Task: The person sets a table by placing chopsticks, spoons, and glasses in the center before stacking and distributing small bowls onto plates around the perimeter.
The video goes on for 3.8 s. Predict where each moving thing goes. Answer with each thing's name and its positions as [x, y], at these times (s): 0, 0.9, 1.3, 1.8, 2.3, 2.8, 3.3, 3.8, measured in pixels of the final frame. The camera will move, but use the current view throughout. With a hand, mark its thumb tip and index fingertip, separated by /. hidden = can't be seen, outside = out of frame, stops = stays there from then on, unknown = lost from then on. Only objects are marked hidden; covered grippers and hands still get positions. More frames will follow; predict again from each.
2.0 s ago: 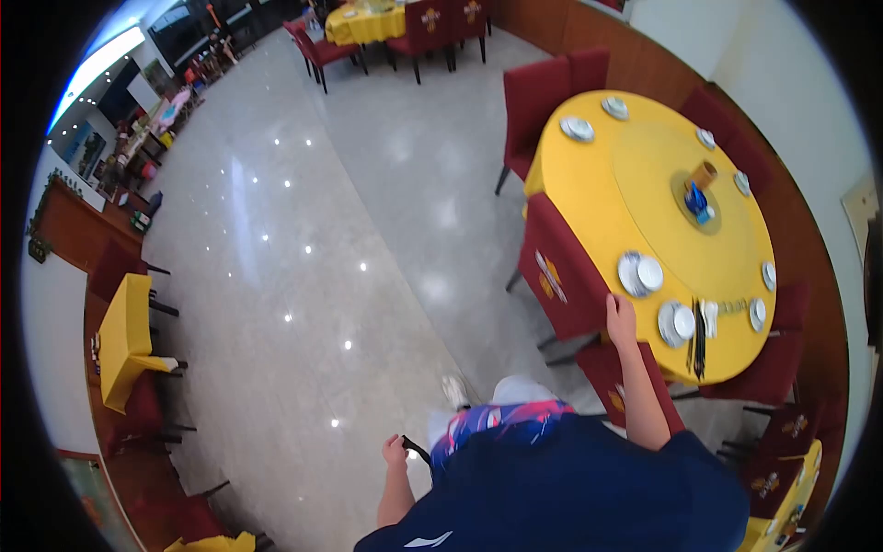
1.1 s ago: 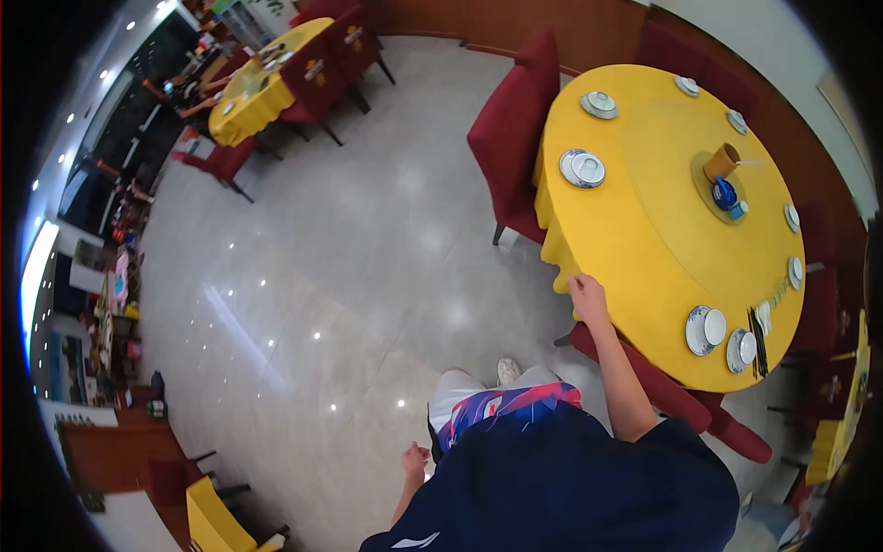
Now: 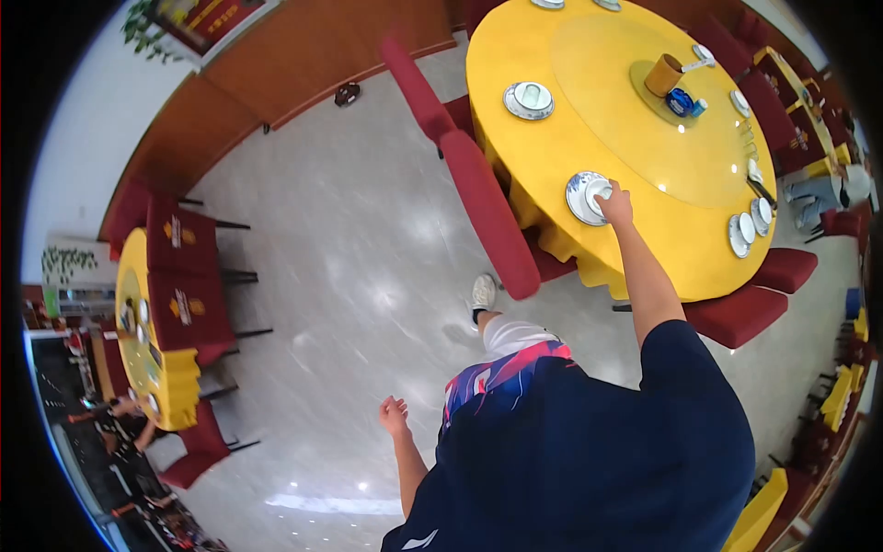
small clear glass: [602, 195] [566, 270] [564, 289] [597, 383] [667, 441] [772, 414] [810, 393] [835, 369]
small clear glass: [533, 95] [537, 93] [534, 91] [586, 229] [653, 357] [744, 342] [783, 325] [812, 320]
left hand: [391, 395]/[392, 394] [533, 93]/[533, 77] [540, 92]/[540, 82] [597, 207]/[605, 228] [675, 348]/[674, 361] [765, 333]/[762, 343] [800, 319]/[796, 325] [825, 316]/[821, 318]
right hand: [596, 197]/[610, 181] [578, 263]/[570, 251] [577, 286]/[576, 268] [617, 395]/[623, 379] [688, 458]/[693, 436] [792, 415]/[793, 401] [824, 391]/[823, 383] [845, 366]/[844, 363]

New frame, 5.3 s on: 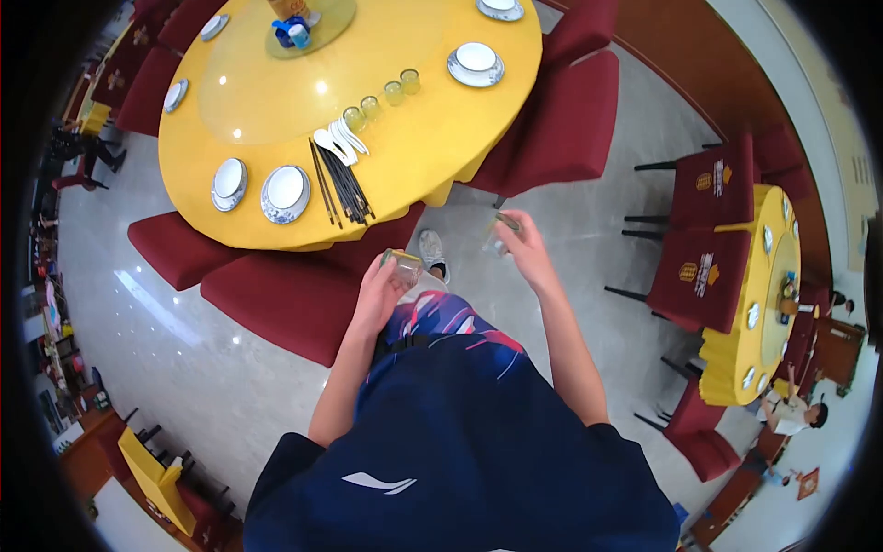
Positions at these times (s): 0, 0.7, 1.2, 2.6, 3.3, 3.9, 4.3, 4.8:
small clear glass: [502, 235] [430, 75] [414, 76] stops
small clear glass: [403, 269] [375, 187] [395, 115] [430, 63] stops
left hand: [390, 259]/[403, 252] [391, 165]/[377, 162] [414, 95]/[394, 93] [442, 158]/[444, 171] [445, 383]/[443, 380] [397, 390]/[395, 387] [493, 297]/[493, 295] [597, 118]/[596, 117]
right hand: [503, 228]/[502, 220] [430, 74]/[428, 59] [421, 73]/[410, 53] [517, 85]/[514, 72] [459, 256]/[459, 251] [452, 272]/[451, 266] [598, 262]/[593, 264] [683, 178]/[680, 180]

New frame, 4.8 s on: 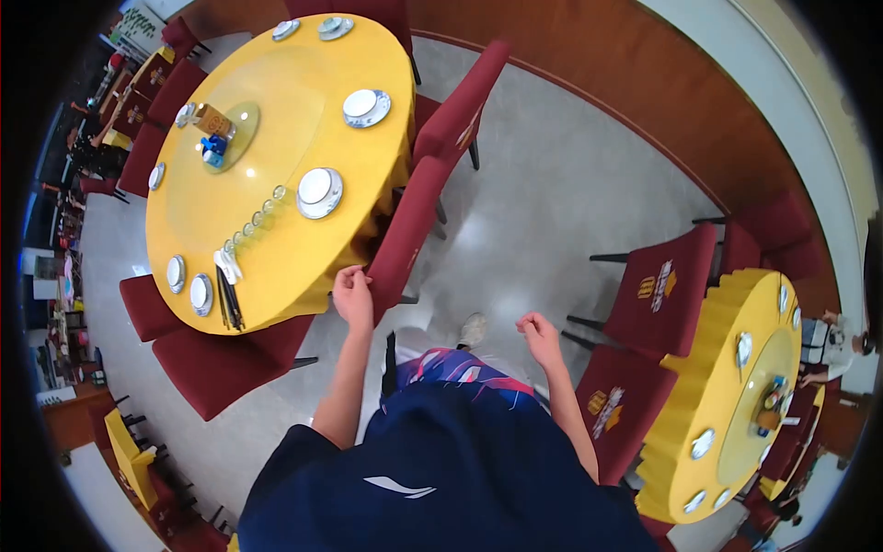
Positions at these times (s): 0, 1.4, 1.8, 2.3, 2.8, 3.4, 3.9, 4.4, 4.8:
small clear glass: [331, 23] [331, 23] [331, 23] [331, 23] [328, 26] [385, 2] [542, 18] [576, 82] [568, 210]
small clear glass: [283, 26] [283, 26] [283, 26] [283, 26] [281, 31] outside [431, 2] [444, 56] [406, 117]
left hand: [358, 271]/[360, 268] [478, 22]/[480, 24] [457, 29]/[457, 31] [345, 7]/[333, 11] [332, 22]/[322, 28] [381, 4]/[380, 6] [552, 19]/[536, 23] [585, 83]/[567, 90] [582, 219]/[562, 223]
right hand: [525, 321]/[521, 323] [547, 18]/[547, 21] outside outside [282, 31]/[274, 32] outside/[335, 0] [426, 4]/[437, 5] [434, 57]/[445, 60] [393, 112]/[408, 119]

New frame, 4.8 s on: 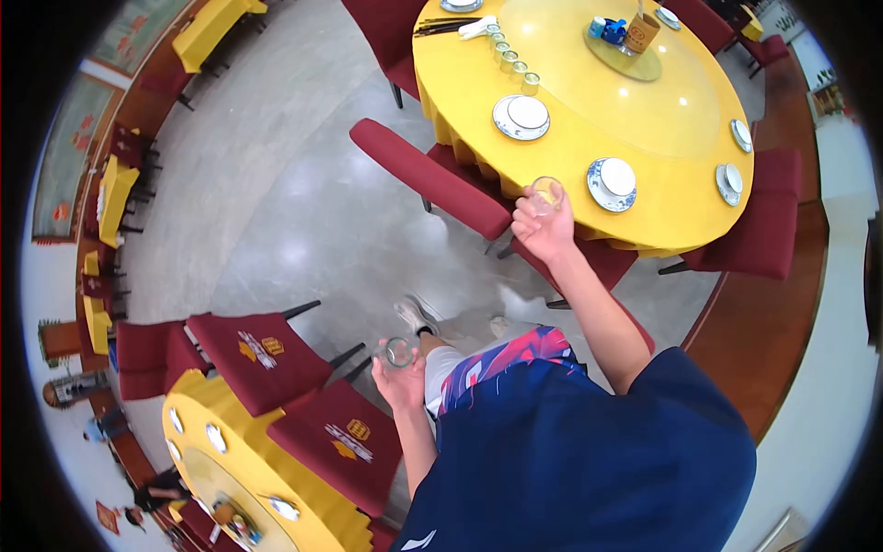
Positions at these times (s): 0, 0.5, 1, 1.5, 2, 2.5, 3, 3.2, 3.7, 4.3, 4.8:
small clear glass: [397, 353] [286, 208] [331, 100] [403, 51] [474, 31] [481, 35] stops
small clear glass: [544, 196] [437, 142] [438, 82] [425, 64] [471, 44] [486, 45] stops
left hand: [375, 360]/[384, 340] [268, 197]/[287, 191] [320, 84]/[338, 89] [400, 51]/[405, 47] [469, 30]/[480, 22] [475, 32]/[487, 25] [475, 32]/[484, 25] [473, 31]/[483, 23] [436, 29]/[429, 36] [414, 44]/[407, 51] outside/[441, 3]
right hand: [554, 183]/[534, 195] [459, 127]/[431, 132] [455, 81]/[436, 75] [417, 61]/[438, 64] [464, 43]/[480, 45] [476, 42]/[490, 49] [459, 49]/[479, 60] [439, 62]/[455, 74] [427, 89]/[418, 93] [440, 112]/[434, 119] [426, 102]/[417, 102]

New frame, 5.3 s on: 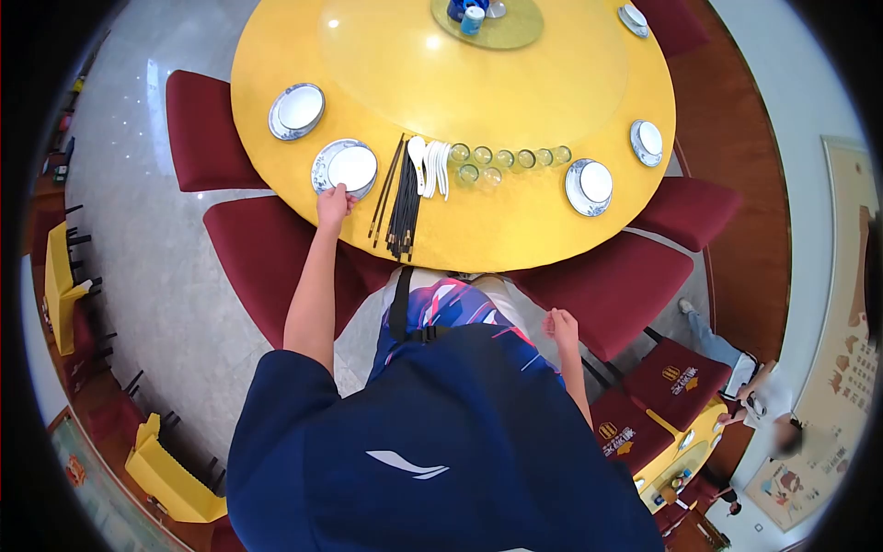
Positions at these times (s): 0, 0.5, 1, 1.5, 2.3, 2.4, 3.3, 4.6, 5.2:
small white bowl with blue rim: [352, 168] [450, 233] [491, 227] [499, 214] [494, 209] [494, 209] [494, 209] [500, 212] [499, 214]
small white bowl with blue rim: [650, 139] [650, 139] [650, 139] [648, 138] [653, 203] [652, 208] [537, 215] [509, 212] [513, 214]
small white bowl with blue rim: [595, 182] [595, 182] [595, 182] [595, 182] [595, 182] [594, 186] [504, 208] [504, 214] [505, 216]
small white bowl with blue rim: [299, 108] [299, 108] [299, 108] [299, 108] [299, 108] [299, 108] [299, 108] [299, 109] [369, 183]
left hand: [343, 183]/[349, 194] [433, 243]/[435, 256] [478, 233]/[476, 246] [486, 218]/[488, 235] [584, 179]/[574, 185] [583, 180]/[573, 187] [493, 212]/[481, 223] [293, 125]/[297, 135] [358, 198]/[364, 209]
right hand: [554, 308]/[548, 315] [545, 275]/[539, 281] [636, 189]/[626, 191] [646, 149]/[640, 153] [649, 220]/[643, 227] [649, 225]/[642, 232] [548, 223]/[547, 235] [517, 214]/[524, 212] [515, 216]/[519, 213]

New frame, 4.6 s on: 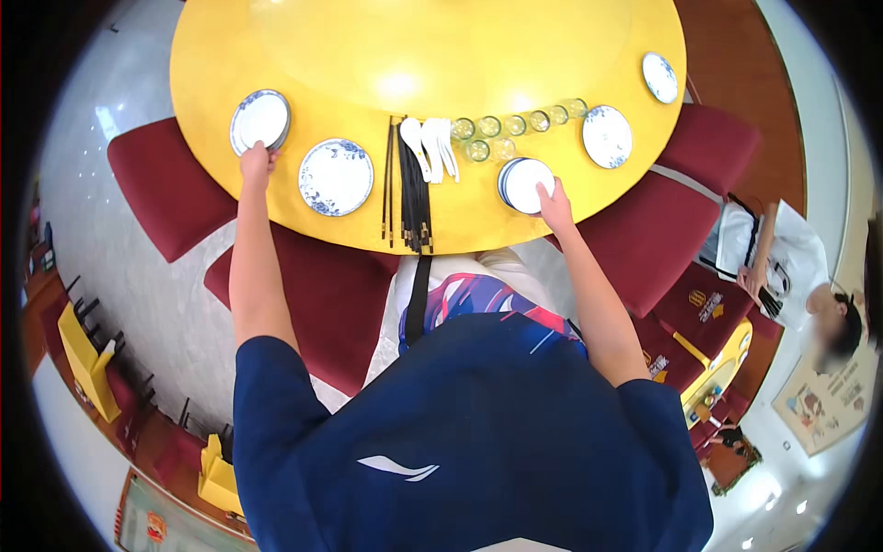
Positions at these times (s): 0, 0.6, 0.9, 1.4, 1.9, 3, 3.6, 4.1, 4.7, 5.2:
small white bowl with blue rim: [517, 182] [517, 184] [565, 189] [603, 185] [583, 160] [573, 174] [546, 161] [536, 158] stops
small white bowl with blue rim: [530, 186] [534, 187] [589, 193] [627, 191] [600, 168] [586, 179] [552, 162] [544, 160] stops
small white bowl with blue rim: [523, 184] [523, 186] [573, 191] [611, 188] [588, 164] [578, 176] [548, 161] stops
small white bowl with blue rim: [261, 121] [371, 204] [504, 207] [571, 159] [566, 150] [552, 154] [534, 159] stops
left hand: [261, 142]/[269, 150] [363, 224]/[374, 231] [487, 217]/[489, 226] [558, 162]/[555, 173] [551, 171]/[543, 180] [543, 165]/[536, 182] [523, 169]/[524, 184] [514, 172]/[520, 186] [335, 217]/[346, 217] [361, 219]/[361, 217]
right hand: [538, 184]/[543, 178] [535, 186]/[537, 179] [585, 190]/[581, 183] [624, 185]/[619, 180] [607, 166]/[609, 157] [590, 180]/[592, 173] [564, 163]/[567, 158] [552, 159]/[556, 150] [578, 217]/[577, 215] [548, 249]/[550, 242]

